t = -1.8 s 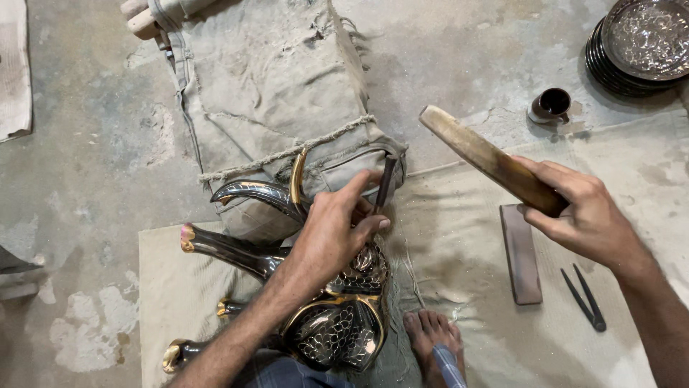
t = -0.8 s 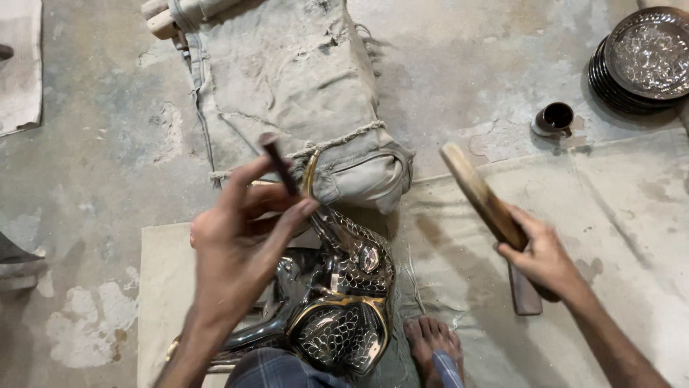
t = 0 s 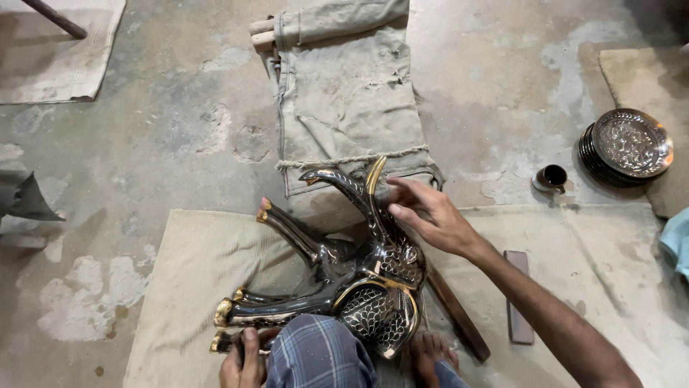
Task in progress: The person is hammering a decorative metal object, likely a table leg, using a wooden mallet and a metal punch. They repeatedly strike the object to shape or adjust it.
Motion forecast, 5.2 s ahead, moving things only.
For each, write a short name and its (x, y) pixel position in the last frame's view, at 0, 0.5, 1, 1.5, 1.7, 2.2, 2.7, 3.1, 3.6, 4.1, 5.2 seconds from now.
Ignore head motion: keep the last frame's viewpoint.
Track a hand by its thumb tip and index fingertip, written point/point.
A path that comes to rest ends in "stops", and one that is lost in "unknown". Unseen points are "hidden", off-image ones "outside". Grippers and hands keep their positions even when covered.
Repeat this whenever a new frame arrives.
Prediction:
black and gold metal elephant figurine: (353, 282) (355, 282) (356, 287) (352, 327) (360, 339) (353, 330) (347, 330) (333, 348) (324, 352) stops
wooden mallet stick: (458, 313) (458, 313) (458, 313) (458, 313) (458, 313) (458, 313) (458, 313) (458, 313) (458, 313) (458, 313) (538, 218)
dark metal punch: (239, 349) hidden hidden hidden (283, 264) (330, 220) (345, 215) (348, 227) (350, 230) (214, 311) (281, 290)
left hand: (251, 334)/(261, 336) (254, 300)/(278, 315) (252, 298)/(272, 315) (262, 270)/(288, 292) (291, 255)/(312, 272) (341, 217)/(341, 247) (361, 215)/(344, 244) (363, 229)/(345, 251) (363, 232)/(346, 251) (227, 317)/(232, 301) (295, 325)/(281, 274)
right hand: (398, 208)/(394, 185) (360, 201)/(371, 190) (365, 212)/(366, 174) (369, 305)/(359, 238) (405, 337)/(394, 274) outside/(409, 299) outside/(429, 335) (453, 387)/outside (439, 361)/(422, 381) (518, 264)/(506, 263) (485, 232)/(493, 219)

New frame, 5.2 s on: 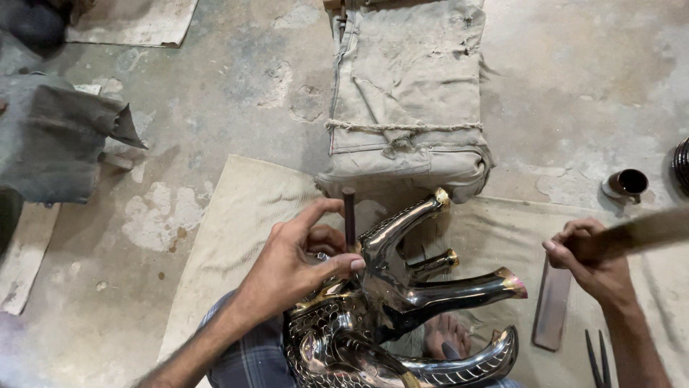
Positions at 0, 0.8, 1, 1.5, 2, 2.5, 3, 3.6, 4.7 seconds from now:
wooden mallet stick: (630, 237) (489, 134) (485, 153) (421, 181) (358, 186) (307, 169) (345, 163) (376, 140) (310, 167)
dark metal punch: (350, 224) (364, 236) (376, 229) (293, 260) (289, 267) (287, 270) (293, 265) (294, 270) (293, 275)
left hand: (356, 260)/(352, 210) (363, 268)/(368, 222) (368, 265)/(373, 219) (314, 274)/(283, 245) (314, 272)/(280, 262) (312, 269)/(284, 263) (316, 272)/(284, 257) (320, 273)/(290, 268) (318, 277)/(296, 269)
right hand: (551, 244)/(562, 234) (478, 200)/(488, 182) (461, 205)/(469, 194) (453, 196)/(447, 165) (390, 194)/(342, 161) (341, 168)/(277, 153) (348, 148)/(284, 143) (349, 168)/(302, 151) (350, 162)/(293, 152)

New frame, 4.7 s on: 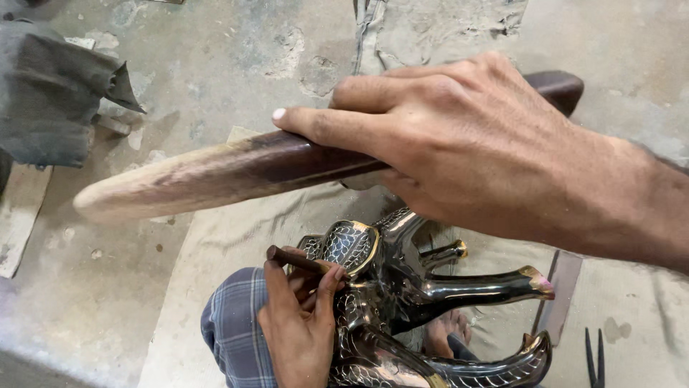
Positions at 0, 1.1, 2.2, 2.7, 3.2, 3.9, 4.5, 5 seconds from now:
wooden mallet stick: (334, 151) (412, 170) (416, 202) (466, 193) (473, 191) (482, 216) (470, 225) (490, 207)
dark metal punch: (301, 263) (302, 273) (325, 280) (322, 275) hidden hidden hidden (332, 273)
left hand: (329, 268)/(305, 257) (332, 274)/(305, 259) (347, 284)/(331, 266) (343, 280)/(316, 261) (346, 277)/(328, 260) (343, 293)/(333, 275) (341, 290)/(333, 271) (352, 279)/(335, 258)
right hand: (379, 148)/(315, 132) (440, 162)/(362, 155) (471, 209)/(401, 168) (516, 189)/(432, 169) (481, 197)/(395, 176) (530, 223)/(457, 197) (500, 219)/(454, 189) (535, 216)/(475, 185)

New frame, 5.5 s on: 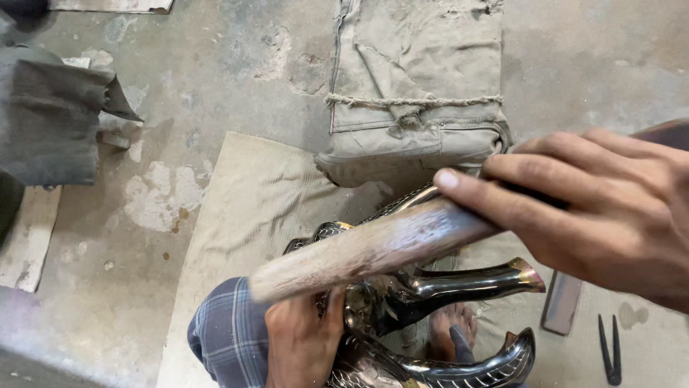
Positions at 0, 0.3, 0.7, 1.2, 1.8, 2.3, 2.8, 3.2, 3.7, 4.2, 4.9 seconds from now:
wooden mallet stick: (463, 216) (452, 212) (466, 219) (445, 254) (506, 194) (644, 180) (544, 188) (506, 184) (485, 177) (477, 188) (486, 180)
dark metal punch: hidden hidden hidden (324, 265) (290, 311) (297, 193) (390, 182) (393, 183) (402, 188) stops
left hand: (341, 284)/(325, 275) (337, 285)/(332, 266) (343, 282)/(333, 267) (337, 290)/(329, 273) (321, 285)/(299, 275) (317, 224)/(287, 164) (393, 216)/(388, 167) (391, 215)/(394, 173) (395, 219)/(401, 177) (396, 221)/(404, 185) (393, 225)/(401, 188)
right hand: (506, 217)/(441, 186) (487, 220)/(434, 178) (498, 218)/(429, 187) (460, 230)/(393, 183) (538, 204)/(510, 156) (586, 230)/(618, 181) (529, 233)/(543, 193) (496, 223)/(507, 182) (489, 216)/(496, 169) (486, 222)/(484, 176) (499, 220)/(497, 170)

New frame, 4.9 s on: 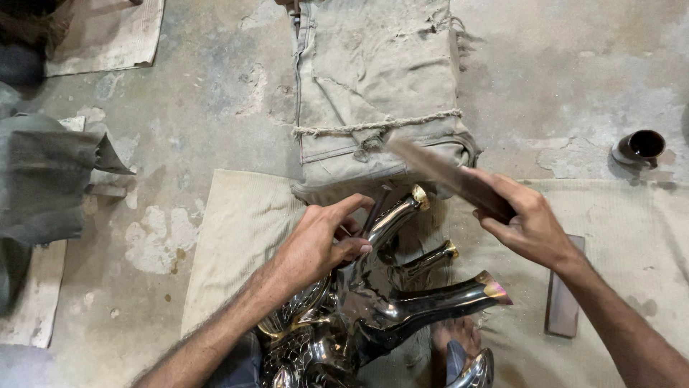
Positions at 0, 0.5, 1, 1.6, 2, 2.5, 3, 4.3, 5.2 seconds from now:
wooden mallet stick: (463, 185) (465, 177) (456, 182) (457, 179) (453, 198) (454, 194) (456, 191) (450, 221) (472, 173)
dark metal punch: (376, 212) (373, 214) (369, 216) (365, 219) (367, 225) (367, 229) (370, 233) (384, 256) (379, 212)
left hand: (368, 247)/(373, 208) (371, 248)/(374, 207) (365, 248)/(366, 211) (365, 257)/(361, 210) (368, 263)/(360, 219) (367, 263)/(359, 223) (365, 263)/(364, 223) (368, 286)/(382, 246) (369, 243)/(379, 202)
right hand: (481, 223)/(472, 174) (476, 221)/(461, 170) (477, 221)/(461, 168) (478, 221)/(458, 168) (482, 225)/(454, 178) (478, 225)/(458, 176) (473, 233)/(458, 181) (470, 232)/(460, 202) (460, 226)/(468, 205)

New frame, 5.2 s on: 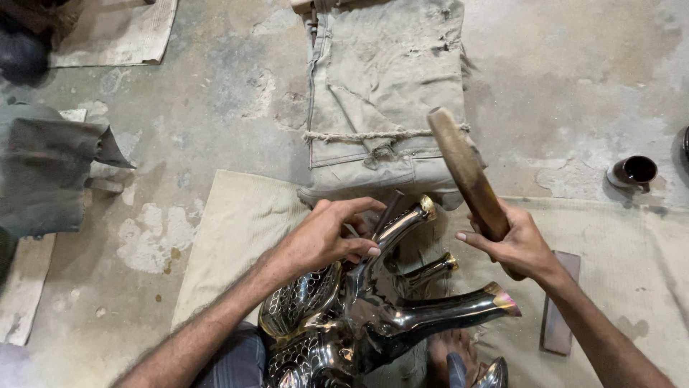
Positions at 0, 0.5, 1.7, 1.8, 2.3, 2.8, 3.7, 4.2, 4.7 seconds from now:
wooden mallet stick: (474, 189) (478, 188) (459, 218) (469, 201) (463, 216) (455, 223) (460, 214) (494, 197) (470, 211)
dark metal punch: (385, 219) (391, 222) (393, 231) (392, 229) (394, 230) (392, 235) stops
left hand: (375, 249)/(385, 210) (380, 252)/(388, 212) (375, 261)/(390, 220) (377, 260)/(392, 219) (377, 261)/(394, 222) (376, 265)/(396, 225) (375, 265)/(392, 221) stops
right hand: (461, 239)/(468, 219) (461, 234)/(465, 214) (477, 251)/(475, 221) (470, 247)/(475, 217) (472, 253)/(470, 225) (475, 257)/(470, 227) (471, 251)/(472, 222) (476, 245)/(475, 209) (477, 247)/(475, 215)

